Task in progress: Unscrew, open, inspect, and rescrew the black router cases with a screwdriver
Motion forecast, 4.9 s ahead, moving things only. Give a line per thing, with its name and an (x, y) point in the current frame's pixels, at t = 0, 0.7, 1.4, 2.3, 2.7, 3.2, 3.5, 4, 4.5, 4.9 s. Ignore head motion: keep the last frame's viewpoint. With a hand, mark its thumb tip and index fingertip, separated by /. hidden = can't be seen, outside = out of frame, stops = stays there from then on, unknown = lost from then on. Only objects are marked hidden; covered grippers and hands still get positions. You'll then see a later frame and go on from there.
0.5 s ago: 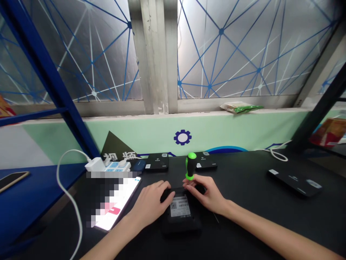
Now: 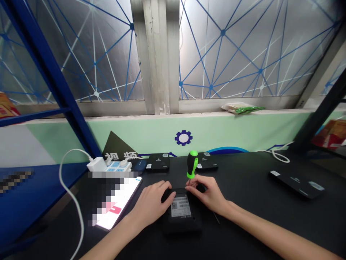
black router case: (182, 210) (178, 202) (179, 202) (181, 202) stops
bright green and black screwdriver: (191, 173) (200, 168) (192, 170) stops
left hand: (174, 192)/(171, 194) (167, 192)/(157, 201) (174, 189)/(175, 182) (174, 185)/(175, 184) (170, 184)/(174, 184) (171, 186)/(175, 184) stops
right hand: (187, 188)/(189, 189) (193, 180)/(192, 182) (189, 182)/(190, 185) (191, 180)/(188, 181) (191, 180)/(188, 181) (191, 179)/(188, 181) (191, 180)/(188, 181) (190, 181)/(189, 182) (192, 180)/(188, 184) (191, 181)/(188, 182)

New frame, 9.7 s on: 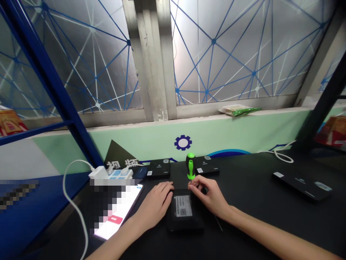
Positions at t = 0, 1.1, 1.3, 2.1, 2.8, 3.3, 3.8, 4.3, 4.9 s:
black router case: (184, 209) (184, 209) (184, 209) (184, 209) (184, 209) (183, 217) (181, 207) stops
bright green and black screwdriver: (191, 176) (191, 176) (191, 176) (192, 174) (199, 171) (198, 170) (199, 171) (196, 172) (193, 177)
left hand: (172, 193)/(176, 191) (172, 194)/(176, 191) (172, 193)/(176, 191) (172, 193)/(176, 191) (172, 192)/(172, 195) (175, 201)/(161, 204) (170, 197)/(162, 210) (173, 197)/(178, 188) (175, 197)/(177, 186)

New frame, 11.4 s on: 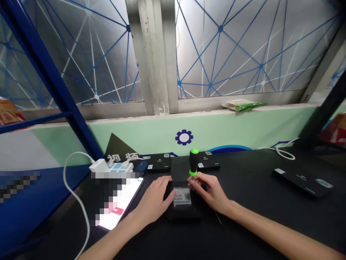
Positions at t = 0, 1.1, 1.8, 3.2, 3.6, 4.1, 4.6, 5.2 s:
bright green and black screwdriver: (194, 172) (210, 161) (218, 174) (222, 202) (230, 221) stops
left hand: (174, 190)/(174, 182) (175, 190)/(174, 182) (175, 189)/(170, 186) (175, 189)/(175, 180) (169, 183)/(173, 180) (167, 179)/(172, 182) (164, 174)/(167, 183) (166, 175)/(169, 183)
right hand: (192, 182)/(189, 184) (206, 161)/(207, 168) (203, 161)/(204, 161) (203, 171)/(209, 173) (192, 203)/(185, 178) (191, 221)/(183, 179) (193, 212)/(185, 176) (196, 196)/(191, 193)

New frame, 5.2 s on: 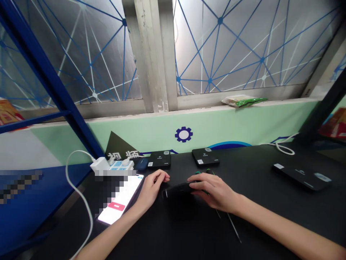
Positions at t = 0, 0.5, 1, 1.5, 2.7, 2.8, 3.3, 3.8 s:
black router case: (181, 195) (179, 192) (174, 190) (178, 192) (180, 165) (180, 164) (180, 158) (180, 158)
left hand: (166, 172)/(169, 180) (168, 175)/(168, 180) (165, 176)/(165, 181) (163, 177)/(163, 183) (165, 186)/(164, 187) (166, 185)/(165, 187) (165, 186)/(162, 190) (166, 185)/(162, 191)
right hand: (196, 192)/(190, 190) (193, 205)/(184, 192) (197, 191)/(183, 187) (180, 216)/(177, 188) (184, 173)/(177, 166) (185, 171)/(177, 165) (182, 165)/(177, 158) (197, 162)/(198, 150)

